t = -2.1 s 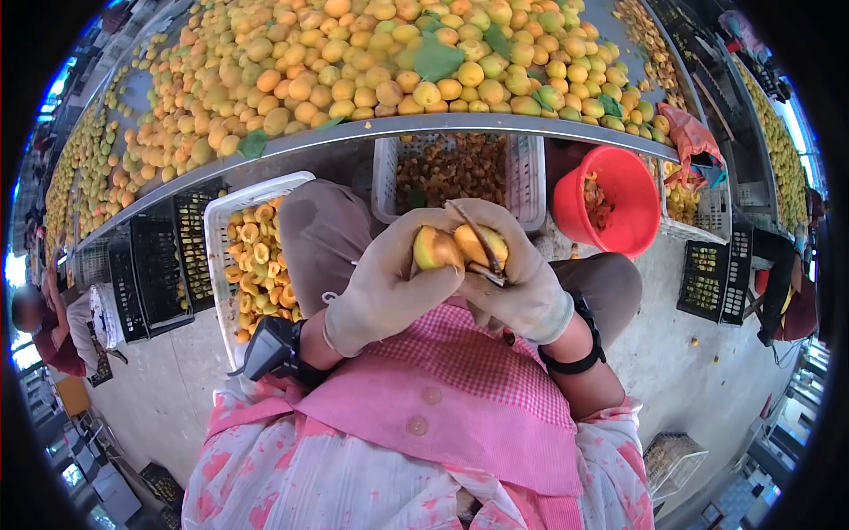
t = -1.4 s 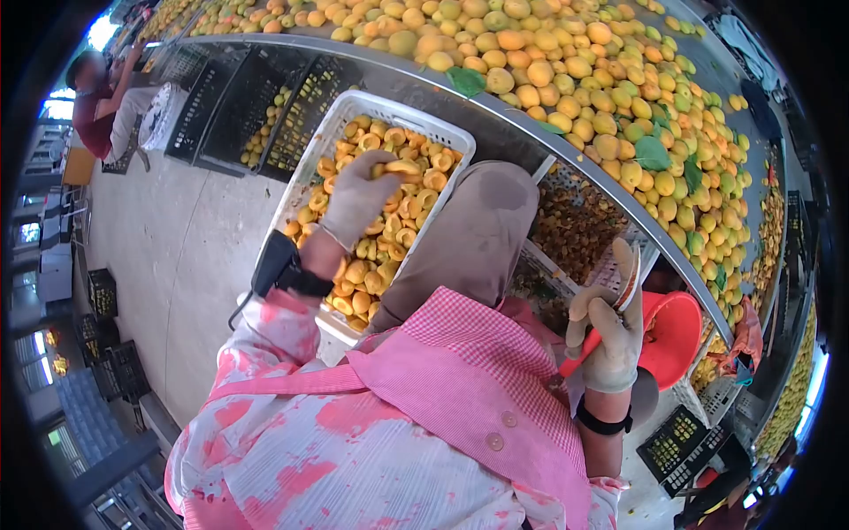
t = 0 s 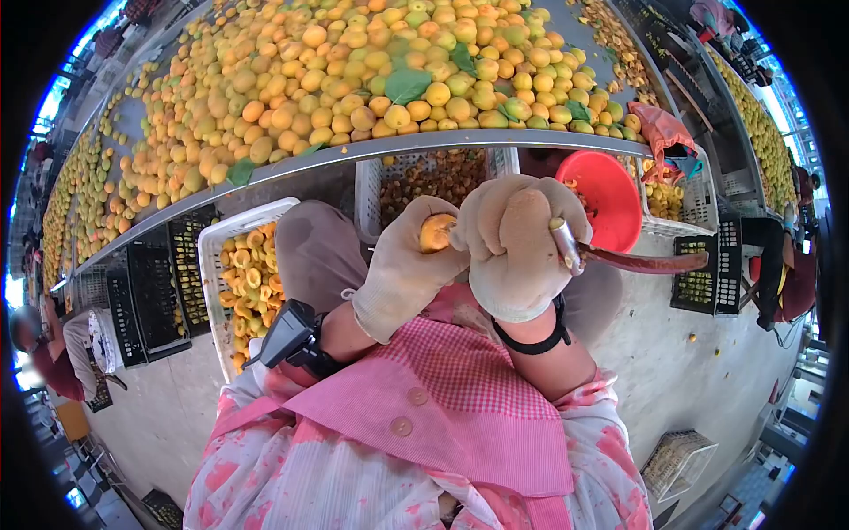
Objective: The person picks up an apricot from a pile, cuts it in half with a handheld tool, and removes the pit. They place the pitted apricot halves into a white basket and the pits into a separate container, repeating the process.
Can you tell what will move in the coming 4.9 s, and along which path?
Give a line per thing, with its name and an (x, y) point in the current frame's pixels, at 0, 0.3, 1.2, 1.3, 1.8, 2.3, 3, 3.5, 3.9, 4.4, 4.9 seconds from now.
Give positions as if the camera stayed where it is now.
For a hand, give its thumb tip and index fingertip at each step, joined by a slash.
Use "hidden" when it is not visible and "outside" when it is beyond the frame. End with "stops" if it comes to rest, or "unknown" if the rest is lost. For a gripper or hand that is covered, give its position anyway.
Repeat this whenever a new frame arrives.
red-handled curved pitting knife: (584, 252) (576, 183) (549, 158) (549, 158) (553, 145) (506, 139) (483, 14) (473, 29) (483, 170) (496, 216) (477, 234)
orange apricot half: (438, 233) (442, 237) (461, 231) (466, 229) (440, 166) (410, 151) hidden hidden hidden hidden hidden
yellow apricot: hidden hidden hidden hidden hidden hidden hidden hidden (422, 153) (438, 221) (437, 249)
left hand: (476, 254)/(460, 223) (482, 259)/(467, 231) (488, 247)/(483, 233) (489, 230)/(490, 229) (459, 183)/(456, 167) (427, 157)/(417, 146) (227, 252)/(218, 244) (299, 148)/(296, 132) (422, 167)/(425, 138) (443, 259)/(456, 193) (449, 292)/(456, 220)
right hand: (504, 191)/(517, 232) (521, 157)/(530, 208) (526, 136)/(534, 179) (532, 132)/(536, 175) (561, 108)/(554, 144) (487, 120)/(477, 134) (467, 23)/(474, 22) (445, 34)/(454, 23) (441, 183)/(451, 129) (489, 231)/(478, 176) (471, 255)/(468, 197)

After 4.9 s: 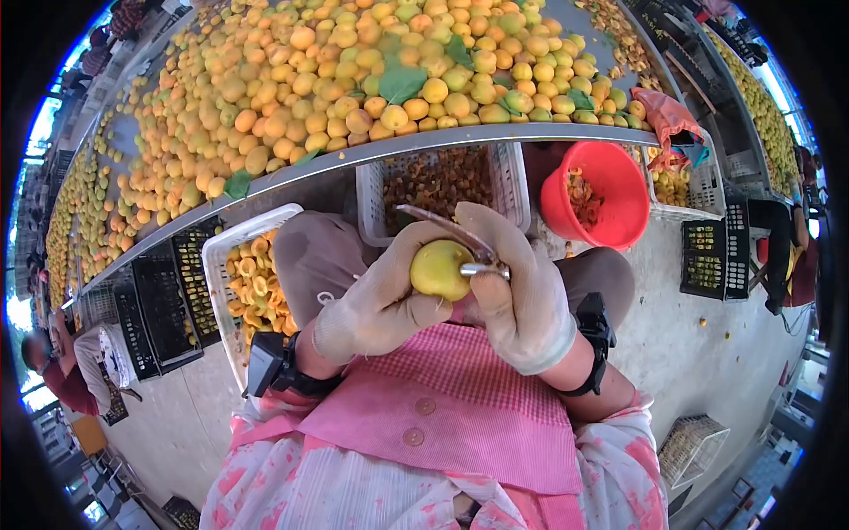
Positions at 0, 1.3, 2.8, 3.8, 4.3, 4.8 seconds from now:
red-handled curved pitting knife: (483, 254) (467, 252) (476, 241) (465, 236) (457, 239) (457, 245)
yellow apricot: (442, 269) (415, 233) (446, 227) (433, 220) (428, 223) (433, 230)
left hand: (456, 314)/(460, 236) (409, 254)/(435, 202) (459, 249)/(449, 201) (449, 250)/(443, 197) (440, 256)/(436, 195) (447, 266)/(437, 196)
right hand: (478, 282)/(472, 211) (465, 281)/(475, 210) (456, 268)/(483, 183) (442, 263)/(463, 180) (438, 269)/(463, 185) (440, 275)/(469, 186)

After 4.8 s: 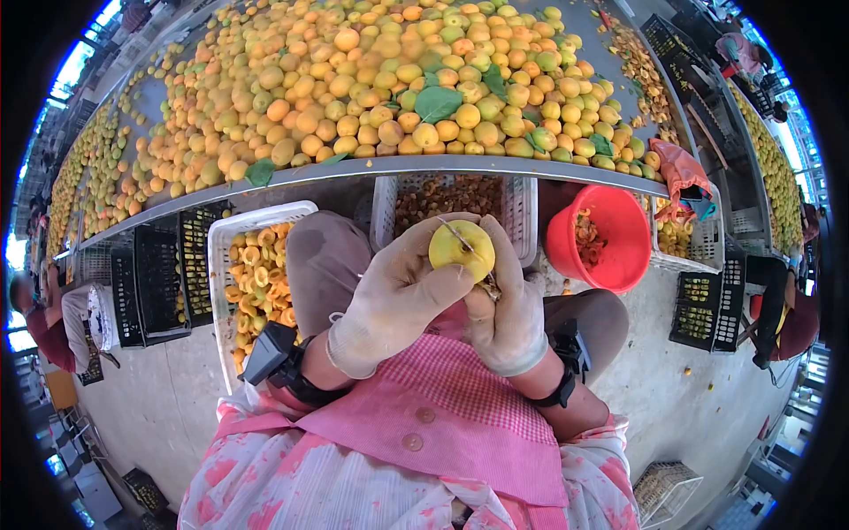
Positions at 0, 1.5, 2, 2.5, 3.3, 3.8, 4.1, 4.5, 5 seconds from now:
red-handled curved pitting knife: (480, 269) (454, 290) (448, 307) (455, 286) (538, 268) (438, 297) (429, 291) (420, 294) (441, 278)
yellow apricot: (460, 252) (452, 284) (441, 301) (448, 272) (409, 253) (381, 277) (239, 295) (250, 297) (263, 299)
yellow apricot half: hidden hidden hidden hidden (542, 228) (420, 274) (246, 286) hidden hidden
left hand: (472, 286)/(467, 220) (477, 314)/(461, 259) (460, 328)/(449, 274) (454, 293)/(447, 245) (399, 260)/(411, 230) (397, 286)/(404, 270) (243, 300)/(241, 288) (278, 327)/(273, 321) (274, 301)/(270, 289)
right hand: (461, 294)/(498, 215) (447, 324)/(440, 250) (442, 348)/(426, 268) (437, 317)/(440, 240) (516, 252)/(527, 202) (418, 316)/(414, 233) (407, 290)/(403, 242) (417, 286)/(396, 288) (442, 259)/(422, 276)

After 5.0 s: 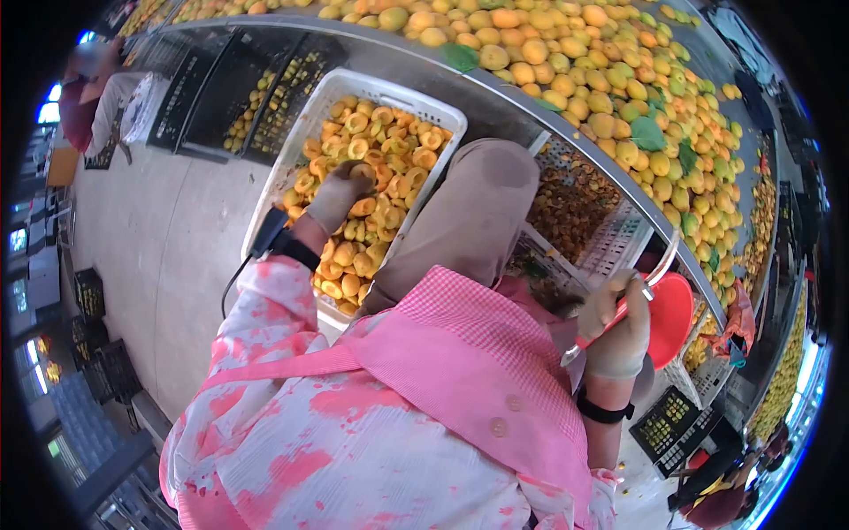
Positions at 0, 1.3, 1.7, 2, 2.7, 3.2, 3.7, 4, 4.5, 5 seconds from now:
red-handled curved pitting knife: (633, 297) (738, 390) (737, 399) (725, 430) (735, 374) (715, 345) (673, 283) (669, 269) (715, 239) (704, 172)
yellow apricot: (361, 174) (651, 316) (651, 317) (651, 319) (638, 326) (643, 332) (674, 266) (613, 198) hidden hidden
left hand: (373, 183)/(373, 168) (653, 351)/(659, 316) (649, 355)/(665, 318) (654, 354)/(664, 320) (639, 360)/(651, 326) (639, 367)/(652, 330) (677, 277)/(678, 257) (610, 207)/(616, 171) (396, 129)/(384, 116) (547, 82)/(543, 71)
right hand: (643, 283)/(618, 283) (738, 351)/(724, 367) (749, 371)/(725, 388) (739, 390)/(713, 399) (745, 349)/(719, 369) (739, 330)/(716, 355) (667, 274)/(660, 252) (662, 271)/(652, 235) (709, 233)/(708, 230) (696, 174)/(700, 171)

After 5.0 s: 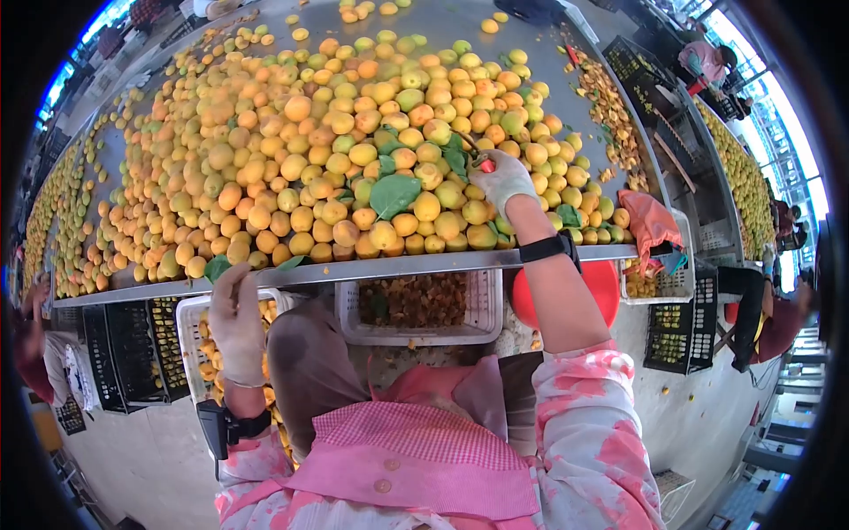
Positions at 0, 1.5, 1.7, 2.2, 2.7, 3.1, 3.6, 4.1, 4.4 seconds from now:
red-handled curved pitting knife: (483, 160) (473, 415) (477, 417) (478, 440) (467, 446) (456, 409) (461, 413) (455, 430) (451, 428)
yellow-green apricot: hidden (428, 407) (432, 411) (436, 425) (432, 446) (430, 430) (405, 396) (409, 408) (416, 413)
left hand: (250, 280)/(246, 268) (437, 435)/(444, 387) (446, 444)/(445, 391) (452, 460)/(451, 404) (451, 477)/(448, 427) (445, 452)/(446, 409) (423, 423)/(418, 372) (415, 439)/(427, 379) (427, 440)/(433, 390)
right hand: (473, 173)/(482, 160) (473, 437)/(464, 373) (483, 442)/(467, 381) (483, 456)/(471, 397) (456, 470)/(463, 400) (466, 429)/(448, 379) (473, 408)/(437, 382) (450, 448)/(460, 388) (441, 446)/(457, 387)

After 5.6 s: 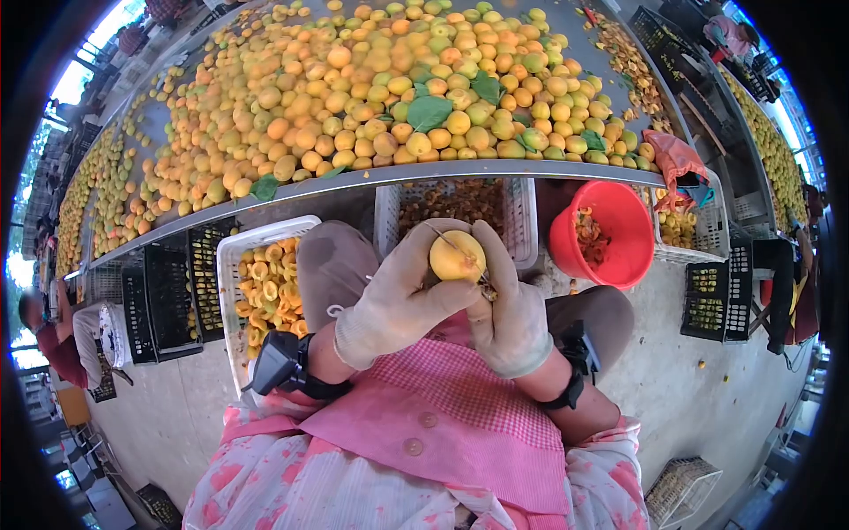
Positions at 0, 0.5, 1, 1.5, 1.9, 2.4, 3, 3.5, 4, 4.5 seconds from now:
red-handled curved pitting knife: (479, 274) (482, 271) (477, 269) (469, 272) (457, 269) (459, 269) (454, 272) (443, 285) (433, 315) (430, 342)
yellow-green apricot: (456, 257) (456, 252) (452, 252) (443, 254) (431, 255) (437, 251) (435, 253) (435, 278) (429, 310) (423, 334)
left hand: (471, 286)/(467, 235) (463, 277)/(462, 233) (459, 275)/(463, 229) (447, 283)/(442, 222) (448, 280)/(444, 235) (452, 280)/(436, 224) (450, 287)/(442, 235) (448, 297)/(442, 258) (441, 326)/(437, 287) (442, 350)/(432, 309)
right hand: (456, 293)/(487, 226) (458, 289)/(482, 219) (451, 290)/(479, 213) (448, 292)/(470, 221) (443, 292)/(469, 218) (444, 290)/(468, 216) (441, 287)/(461, 220) (431, 313)/(421, 244) (432, 346)/(406, 288) (431, 370)/(396, 318)

